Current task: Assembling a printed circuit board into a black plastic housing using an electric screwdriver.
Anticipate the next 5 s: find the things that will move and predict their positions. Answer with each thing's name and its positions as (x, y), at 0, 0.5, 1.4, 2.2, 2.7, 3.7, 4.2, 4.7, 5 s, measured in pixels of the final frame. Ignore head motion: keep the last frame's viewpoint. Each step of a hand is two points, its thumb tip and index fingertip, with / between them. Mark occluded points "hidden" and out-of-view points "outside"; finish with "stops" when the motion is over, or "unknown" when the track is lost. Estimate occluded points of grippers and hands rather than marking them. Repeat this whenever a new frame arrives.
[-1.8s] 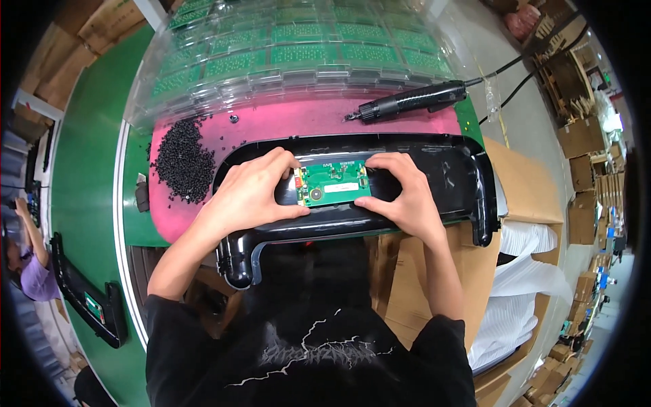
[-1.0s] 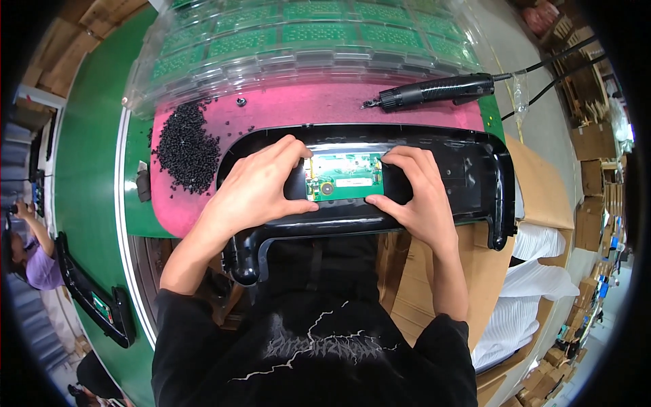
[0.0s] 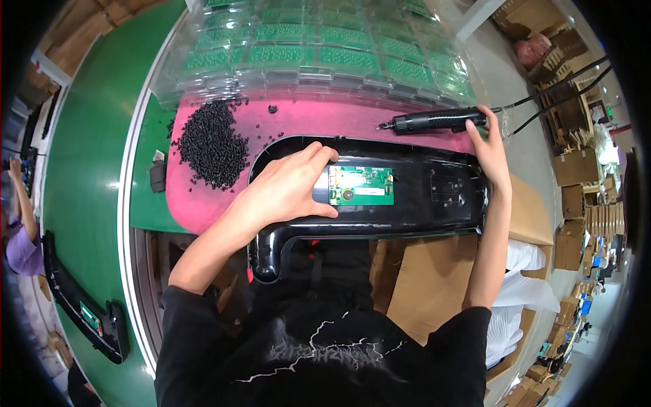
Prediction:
black electric screwdriver: (437, 121) (445, 97) (498, 238) (487, 250) (463, 162) (461, 198) (441, 206) (425, 160) (414, 153)
left hand: (331, 211)/(332, 159) (340, 187)/(332, 154) (350, 188)/(345, 181) (344, 195)/(341, 183) (339, 197)/(337, 188) (339, 200)/(337, 185) (338, 197)/(327, 185) (335, 167)/(322, 163) (329, 159)/(321, 156)
right hand: (470, 123)/(479, 109) (461, 87)/(451, 79) (553, 265)/(536, 210) (535, 305)/(534, 238) (454, 151)/(447, 135) (522, 210)/(497, 170) (511, 243)/(477, 177) (422, 150)/(407, 129) (396, 143)/(391, 128)

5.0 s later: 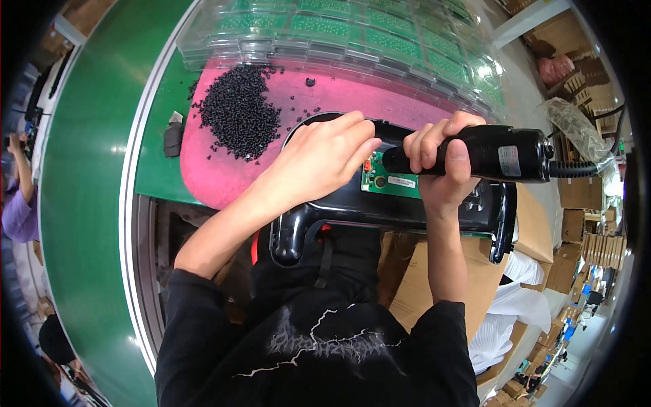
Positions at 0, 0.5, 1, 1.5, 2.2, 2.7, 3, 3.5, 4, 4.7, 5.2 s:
black plastic housing: (399, 177) (399, 177) (399, 177) (399, 177) (399, 177) (399, 177) (399, 177) (399, 177) (399, 177) (399, 177) (411, 198)
green circuit board: (390, 178) (390, 178) (390, 178) (390, 178) (390, 178) (390, 178) (390, 178) (390, 178) (390, 178) (390, 178) (403, 197)
black electric screwdriver: (468, 154) (477, 170) (488, 204) (460, 188) (493, 211) (501, 220) (494, 222) (498, 195) (505, 198) (497, 194) (486, 137)
left hand: (371, 144)/(362, 139) (364, 166)/(360, 157) (375, 181)/(376, 173) (371, 169)/(376, 160) (376, 194)/(375, 174) (373, 195)/(381, 167) (371, 192)/(375, 179) (359, 251)/(407, 249) (190, 334)/(185, 341) (266, 177)/(247, 190) (305, 260)/(328, 247)
right hand: (457, 140)/(449, 123) (491, 163)/(468, 135) (515, 235)/(496, 171) (430, 199)/(428, 163) (538, 250)/(513, 183) (541, 245)/(523, 196) (530, 269)/(512, 201) (508, 195)/(497, 165) (502, 200)/(493, 168) (487, 196)/(480, 165) (512, 140)/(499, 132)

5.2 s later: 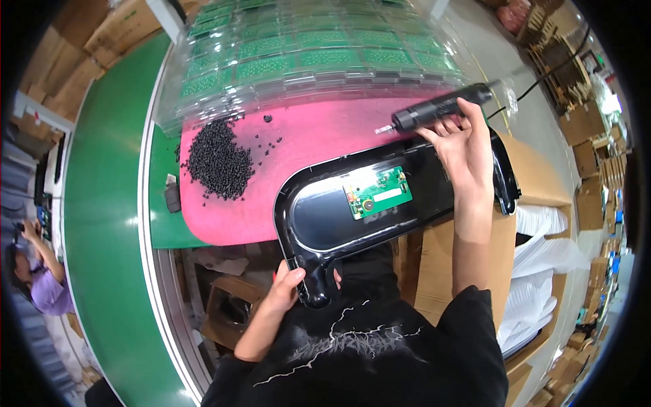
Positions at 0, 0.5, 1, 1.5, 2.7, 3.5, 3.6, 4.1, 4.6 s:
black plastic housing: (392, 190) (153, 84) hidden hidden (82, 321) stops
green circuit board: (377, 191) (115, 174) hidden hidden (93, 331) stops
black plastic housing: hidden hidden (533, 247) (534, 238) (423, 222) (396, 190) (391, 189) (390, 186) (397, 188)
left hand: (302, 269)/(327, 255) (102, 309)/(113, 297) (86, 286)/(91, 272) (142, 221)/(133, 191) (286, 203)/(282, 173) (282, 240)/(290, 219) (285, 227)/(286, 218) (277, 222)/(288, 215) (284, 223)/(288, 210)
right hand: (461, 99)/(449, 97) (552, 201)/(555, 195) (506, 248)/(512, 248) (506, 209)/(503, 211) (503, 266)/(509, 268) (293, 15)/(293, 6) (278, 16)/(282, 4) (282, 17)/outside (268, 17)/(273, 2)

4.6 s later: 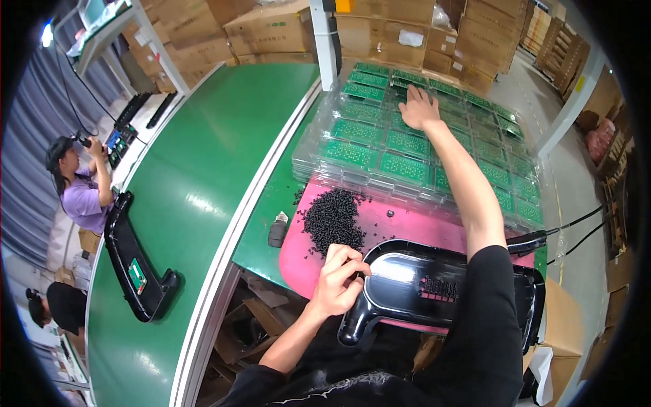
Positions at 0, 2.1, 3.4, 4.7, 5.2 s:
black electric screwdriver: (517, 244) (517, 244) (510, 229) (508, 302) (495, 312)
black plastic housing: (446, 288) (432, 270) stops
green circuit board: (410, 95) (428, 276) (424, 265) stops
bunch of small black screws: hidden hidden (333, 218) (438, 276) (426, 279)
left hand: (357, 279)/(366, 271) (401, 285)/(413, 255) (323, 238)/(341, 219) (420, 267)/(427, 264) (414, 283)/(420, 272)
right hand: (402, 104)/(409, 91) (447, 296)/(459, 270) (541, 231)/(543, 225) (552, 339)/(547, 301) (527, 358)/(527, 317)

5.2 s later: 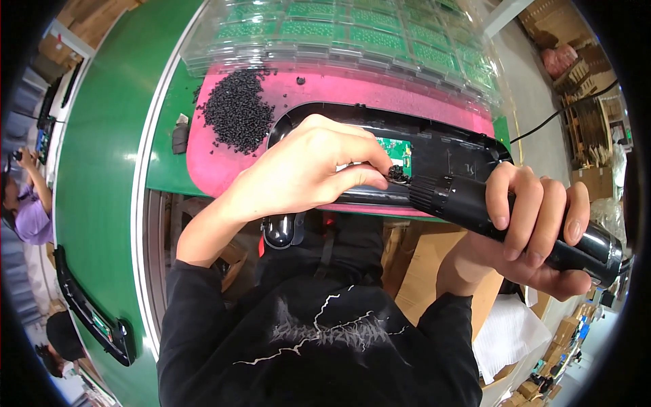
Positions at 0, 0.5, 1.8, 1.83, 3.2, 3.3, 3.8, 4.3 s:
black electric screwdriver: (514, 221) (506, 179) (478, 113) (478, 112) (468, 145) (464, 136) (436, 112) (413, 90)
bunch of small black screws: (397, 175) (397, 151) hidden hidden hidden hidden hidden hidden
left hand: (376, 184)/(382, 166) (352, 113)/(363, 110) (355, 158)/(361, 155) (355, 159)/(361, 154) (352, 149)/(351, 138) (355, 138)/(350, 130) (353, 133)/(344, 130) (349, 137)/(341, 131)
right hand: (575, 299)/(572, 234) (580, 248)/(557, 175) (474, 105)/(457, 92) (473, 106)/(456, 94) (547, 161)/(494, 110) (518, 138)/(463, 101) (440, 101)/(413, 89) (376, 104)/(376, 86)

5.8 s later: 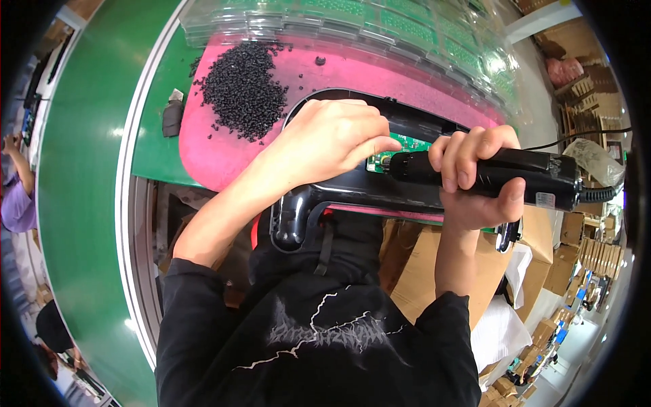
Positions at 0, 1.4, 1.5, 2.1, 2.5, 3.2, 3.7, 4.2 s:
black electric screwdriver: (483, 173) (524, 184) (521, 183) (519, 181) (489, 176) (474, 147) (514, 127) (514, 127)
green circuit board: (397, 151) (397, 151) (397, 151) (397, 151) (397, 151) (397, 151) (400, 158) (387, 161)
left hand: (389, 145)/(378, 135) (363, 172)/(389, 128) (359, 171)/(385, 131) (366, 170)/(386, 134) outside/(198, 384) outside (281, 190)/(264, 211) (285, 217)/(279, 235)
right hand: (531, 193)/(484, 147) (537, 187)/(515, 153) (532, 185)/(512, 154) (533, 200)/(497, 155) (526, 189)/(479, 147) (503, 163)/(443, 123) (513, 238)/(523, 197) (495, 394)/outside

